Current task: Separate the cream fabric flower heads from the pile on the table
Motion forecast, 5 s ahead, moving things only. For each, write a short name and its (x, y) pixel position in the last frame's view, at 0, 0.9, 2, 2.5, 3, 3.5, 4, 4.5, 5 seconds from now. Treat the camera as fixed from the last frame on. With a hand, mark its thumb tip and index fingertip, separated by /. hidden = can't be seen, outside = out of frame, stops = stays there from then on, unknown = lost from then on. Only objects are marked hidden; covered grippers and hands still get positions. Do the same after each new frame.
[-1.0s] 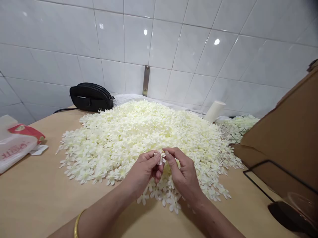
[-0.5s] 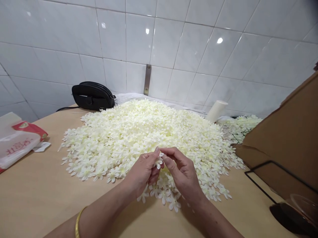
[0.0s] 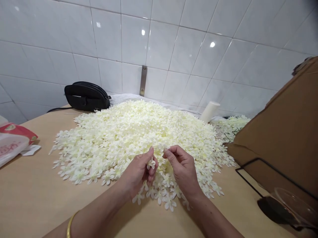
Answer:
small stack of cream fabric flower heads: (152, 163) (158, 158) (156, 158) (154, 160) (150, 160) (157, 159) (159, 163) (156, 157) (162, 170)
left hand: (155, 147)/(157, 165) (162, 156)/(158, 168) (164, 160)/(156, 158) (159, 153)/(152, 162) (150, 144)/(155, 163) (159, 151)/(159, 160) (161, 153)/(161, 160) (163, 158)/(158, 158) (175, 173)/(169, 170)
right hand: (166, 150)/(166, 157) (165, 152)/(164, 159) (177, 145)/(175, 147) (164, 154)/(162, 158) (156, 159)/(155, 157) (161, 154)/(159, 158) (163, 154)/(162, 160) (165, 153)/(165, 159) (181, 143)/(181, 148)

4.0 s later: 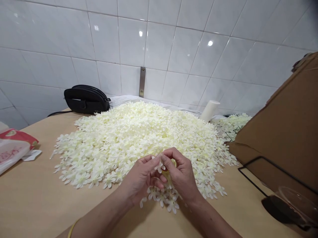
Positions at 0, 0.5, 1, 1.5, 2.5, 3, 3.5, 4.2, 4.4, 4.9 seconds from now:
small stack of cream fabric flower heads: (160, 165) (157, 159) (164, 172) (159, 162) (157, 163) (155, 165) (156, 162) (159, 159) stops
left hand: (162, 154)/(162, 162) (164, 160)/(159, 160) (177, 175)/(170, 171) (165, 164)/(162, 156) (162, 161)/(156, 163) (160, 152)/(152, 165) (156, 149)/(159, 163) (164, 159)/(161, 164) (166, 162)/(163, 162) (164, 159)/(159, 166)
right hand: (163, 155)/(163, 162) (166, 155)/(166, 161) (182, 144)/(181, 149) (179, 146)/(177, 147) (176, 150)/(173, 153) (172, 153)/(169, 156) (161, 160)/(158, 161) (165, 155)/(164, 158) (166, 155)/(166, 159) (176, 149)/(174, 151)

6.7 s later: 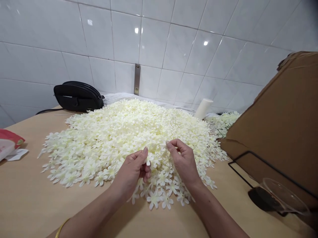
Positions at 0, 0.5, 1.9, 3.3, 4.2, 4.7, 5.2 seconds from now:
left hand: (151, 149)/(145, 162) (151, 149)/(144, 162) (152, 152)/(144, 165) (153, 154)/(150, 157) (151, 152)/(151, 160) (155, 156)/(150, 162) (155, 151)/(149, 167)
right hand: (167, 143)/(168, 150) (168, 143)/(172, 153) (155, 152)/(148, 156) (154, 155)/(152, 151) (170, 142)/(169, 147) (176, 140)/(174, 138) (154, 153)/(150, 156)

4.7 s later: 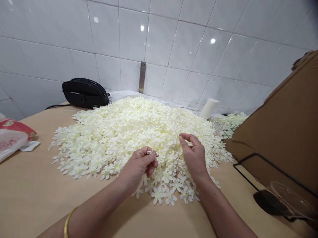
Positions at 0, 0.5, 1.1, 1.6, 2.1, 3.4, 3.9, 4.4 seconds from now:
small stack of cream fabric flower heads: (150, 153) (155, 156) (151, 162) (150, 166) (149, 165) (149, 163) (151, 160) (159, 153)
left hand: (160, 153)/(155, 159) (161, 148)/(154, 163) (158, 146)/(153, 161) (161, 153)/(157, 157) (161, 150)/(157, 154) (158, 147)/(158, 157) (151, 140)/(157, 154) (160, 149)/(163, 154)
right hand: (182, 138)/(179, 137) (160, 150)/(156, 153) (165, 148)/(161, 152) (165, 149)/(162, 155) (164, 149)/(163, 155) (172, 144)/(171, 150) (163, 153)/(161, 150) (163, 149)/(161, 156)

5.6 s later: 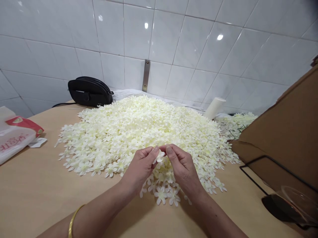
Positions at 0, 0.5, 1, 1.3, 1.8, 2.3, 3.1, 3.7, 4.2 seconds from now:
small stack of cream fabric flower heads: (160, 157) (157, 159) (161, 159) (157, 160) (157, 159) (161, 159) (157, 162) (158, 154) (162, 158)
left hand: (164, 145)/(161, 158) (160, 143)/(154, 163) (165, 148)/(159, 161) (164, 155)/(156, 158) (164, 150)/(157, 157) (166, 152)/(165, 161) (165, 150)/(164, 158) (161, 149)/(161, 146) (165, 160)/(161, 156)
right hand: (167, 147)/(158, 150) (162, 152)/(161, 160) (166, 151)/(164, 156) (175, 144)/(173, 148) (166, 154)/(160, 153) (168, 148)/(167, 155) (178, 142)/(178, 150) (179, 143)/(177, 146) (181, 144)/(177, 148)

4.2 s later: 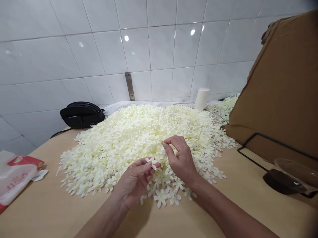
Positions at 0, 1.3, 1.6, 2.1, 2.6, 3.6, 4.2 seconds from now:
small stack of cream fabric flower heads: (152, 163) (145, 171) (144, 171) (145, 166) (141, 172) (143, 169) (144, 166)
left hand: (155, 163)/(151, 160) (147, 156)/(144, 177) (143, 154)/(145, 173) (146, 158)/(147, 162) (145, 157)/(144, 166) (147, 159)/(146, 170) (146, 159)/(144, 167)
right hand: (166, 144)/(164, 149) (146, 163)/(145, 166) (147, 161)/(145, 165) (151, 156)/(149, 160) (152, 159)/(147, 162) (149, 155)/(153, 164) (152, 154)/(154, 162)

